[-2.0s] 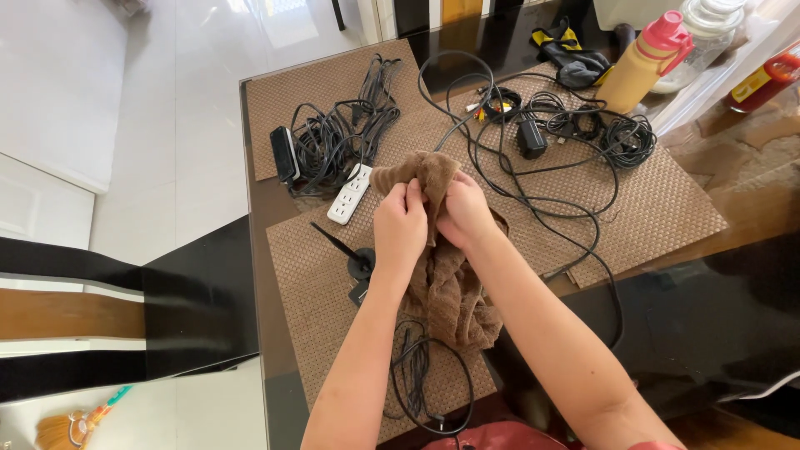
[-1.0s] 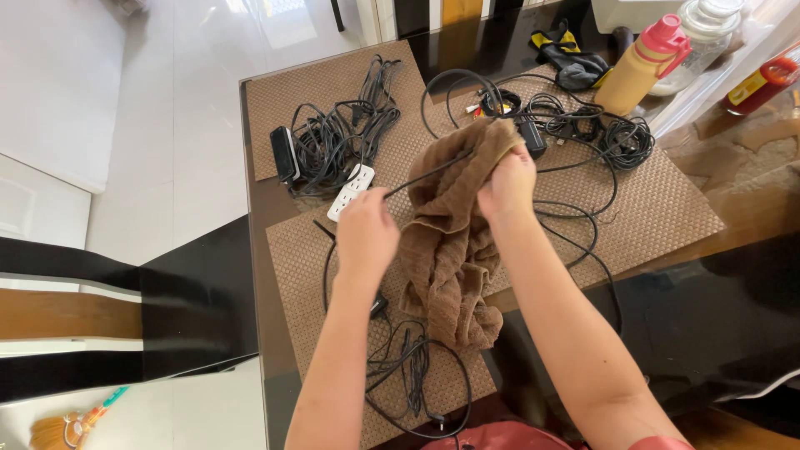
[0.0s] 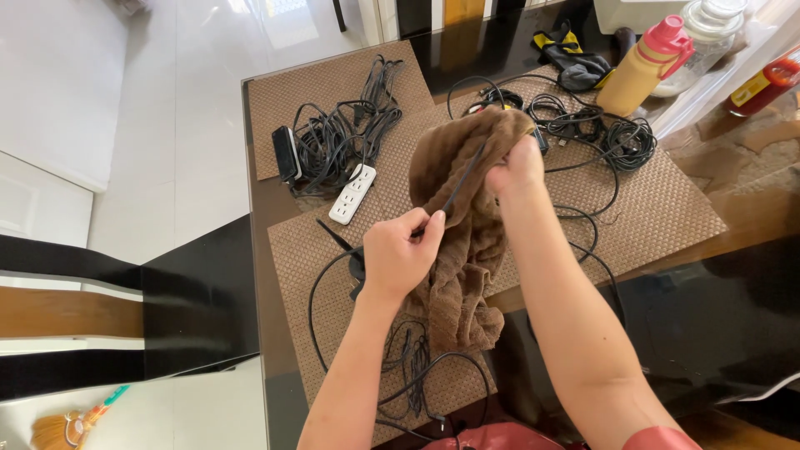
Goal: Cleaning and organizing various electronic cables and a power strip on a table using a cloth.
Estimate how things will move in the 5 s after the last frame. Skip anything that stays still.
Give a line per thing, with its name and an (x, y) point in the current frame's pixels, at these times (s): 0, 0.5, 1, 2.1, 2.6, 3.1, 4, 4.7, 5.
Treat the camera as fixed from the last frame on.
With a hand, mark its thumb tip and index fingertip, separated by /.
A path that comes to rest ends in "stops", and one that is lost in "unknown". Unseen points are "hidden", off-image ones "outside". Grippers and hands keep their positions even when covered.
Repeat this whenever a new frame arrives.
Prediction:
brown towel: (460, 225) (460, 224) (457, 237) (452, 255) (458, 223) (464, 223) (462, 224) (450, 249) (459, 231)
long black cable: (459, 188) (455, 172) (451, 177) (437, 142) (456, 185) (444, 158) (467, 193) (446, 135) (460, 185)
left hand: (438, 212)/(429, 231) (436, 200)/(435, 206) (442, 191)/(431, 214) (432, 178)/(425, 206) (439, 213)/(432, 240) (438, 198)/(441, 200) (450, 233)/(451, 251) (431, 183)/(431, 203) (445, 214)/(435, 237)
right hand: (512, 118)/(491, 109) (508, 123)/(484, 112) (479, 137)/(461, 133) (454, 164)/(446, 152) (491, 123)/(474, 116) (513, 111)/(496, 102) (510, 129)/(495, 117) (454, 161)/(453, 142) (496, 131)/(483, 121)

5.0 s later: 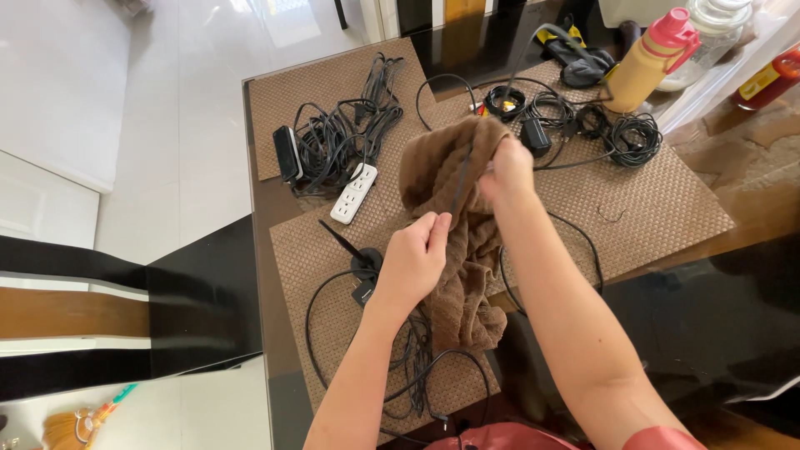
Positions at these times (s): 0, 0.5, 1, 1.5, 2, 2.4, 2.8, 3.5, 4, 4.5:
brown towel: (460, 231) (457, 227) (456, 243) (454, 230) (451, 249) (452, 267) (453, 267) (457, 235) (463, 223) (459, 235)
long black cable: (460, 185) (441, 172) (445, 177) (424, 186) (444, 130) (423, 154) (431, 154) (447, 182) (435, 179) (430, 144)
left hand: (444, 215)/(434, 238) (427, 206)/(423, 226) (436, 195)/(431, 221) (375, 219)/(361, 250) (405, 181)/(413, 182) (421, 187)/(422, 194) (439, 199)/(429, 201) (411, 203)/(398, 233) (392, 231)/(390, 243) (407, 180)/(420, 192)
right hand: (496, 129)/(483, 119) (493, 120)/(496, 115) (470, 143)/(474, 137) (512, 134)/(510, 124) (442, 148)/(463, 141) (436, 174)/(455, 168) (443, 177)/(456, 168) (524, 134)/(514, 128) (571, 110)/(555, 104) (539, 144)/(518, 132)

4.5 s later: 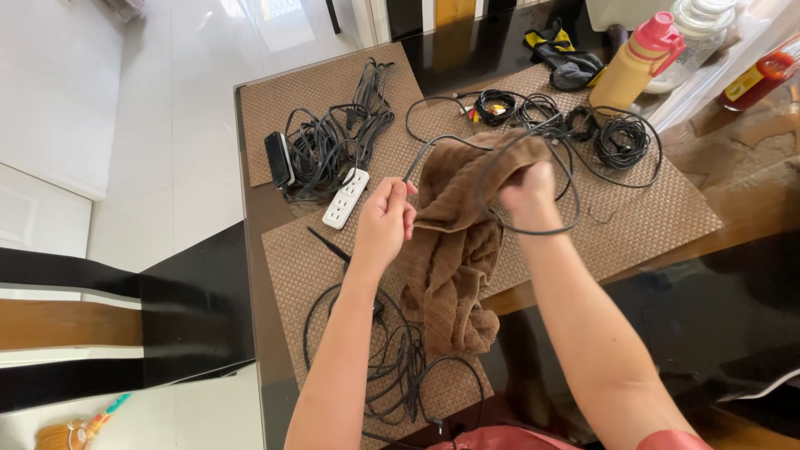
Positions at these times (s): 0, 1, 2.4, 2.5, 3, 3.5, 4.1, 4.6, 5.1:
brown towel: (455, 238) (449, 245) (453, 276) (452, 276) (452, 276) (454, 250) (468, 231) (455, 261) (450, 262)
long black cable: (425, 148) (437, 180) (432, 164) (427, 167) (419, 158) (416, 131) (409, 151) (410, 181) (441, 148)
left hand: (402, 184)/(416, 195) (405, 200)/(399, 234) (429, 190)/(414, 174) (427, 186)/(414, 171) (407, 165)/(419, 160) (333, 135)/(343, 128) (288, 144)/(299, 140) (360, 100)/(351, 86) (413, 169)/(419, 176)
right hand: (533, 147)/(512, 135) (487, 151)/(467, 148) (436, 195)/(427, 173) (435, 195)/(422, 176) (435, 214)/(412, 192) (490, 190)/(475, 165) (574, 161)/(566, 137) (507, 197)/(493, 191) (453, 186)/(445, 168)

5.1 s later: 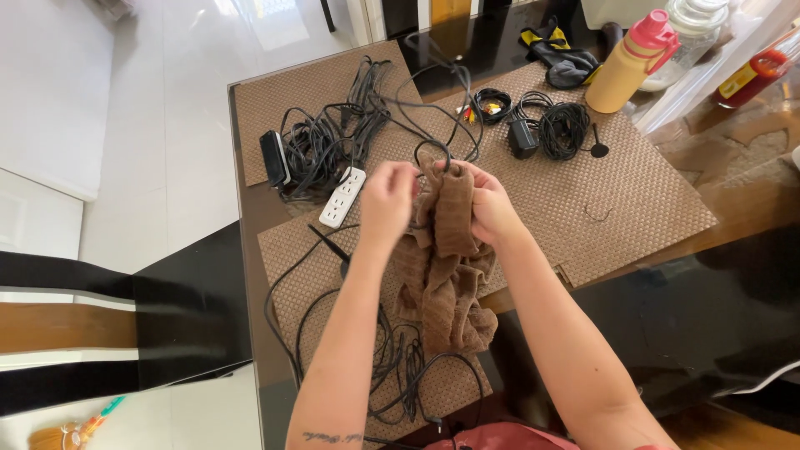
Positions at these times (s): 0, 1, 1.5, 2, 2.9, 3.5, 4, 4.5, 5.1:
brown towel: (448, 260) (462, 253) (458, 240) (462, 230) (457, 234) (456, 243) stops
long black cable: (438, 146) (430, 144) (441, 175) (466, 185) (460, 179) (449, 178) (449, 173) (454, 165) (443, 184)
left hand: (409, 167)/(415, 174) (452, 192)/(446, 206) (437, 191)/(440, 193) (452, 207)/(440, 231) (444, 197)/(435, 233) (445, 190)/(447, 210) (443, 198)/(452, 215) (456, 193)/(454, 222) (447, 216)/(443, 200)
right hand: (449, 185)/(441, 166) (478, 158)/(461, 141) (470, 145)/(468, 118) (512, 125)/(511, 102) (495, 138)/(498, 112) (478, 151)/(484, 131) (484, 139)/(490, 125) (485, 146)/(483, 132) (486, 140)/(497, 134)

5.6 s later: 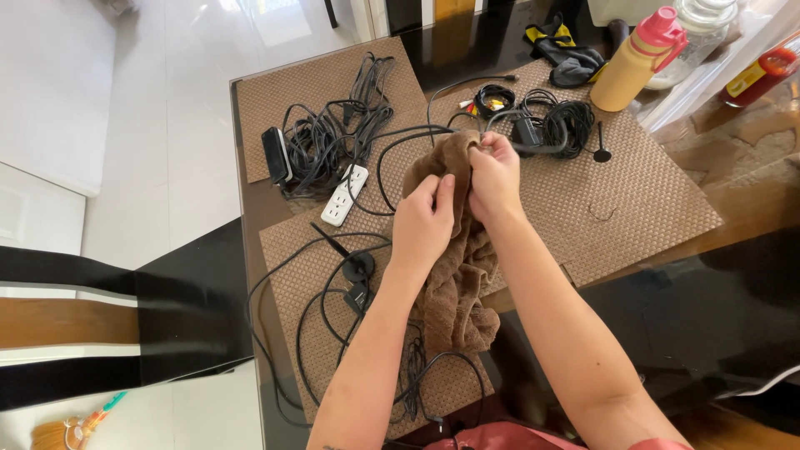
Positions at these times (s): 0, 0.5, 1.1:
brown towel: (460, 247) (466, 235) (460, 269)
long black cable: (444, 169) (451, 173) (434, 147)
left hand: (449, 176)/(443, 198) (453, 212)/(455, 229) (448, 177)/(438, 182)
right hand: (469, 145)/(481, 139) (511, 125)/(520, 127) (460, 153)/(476, 148)

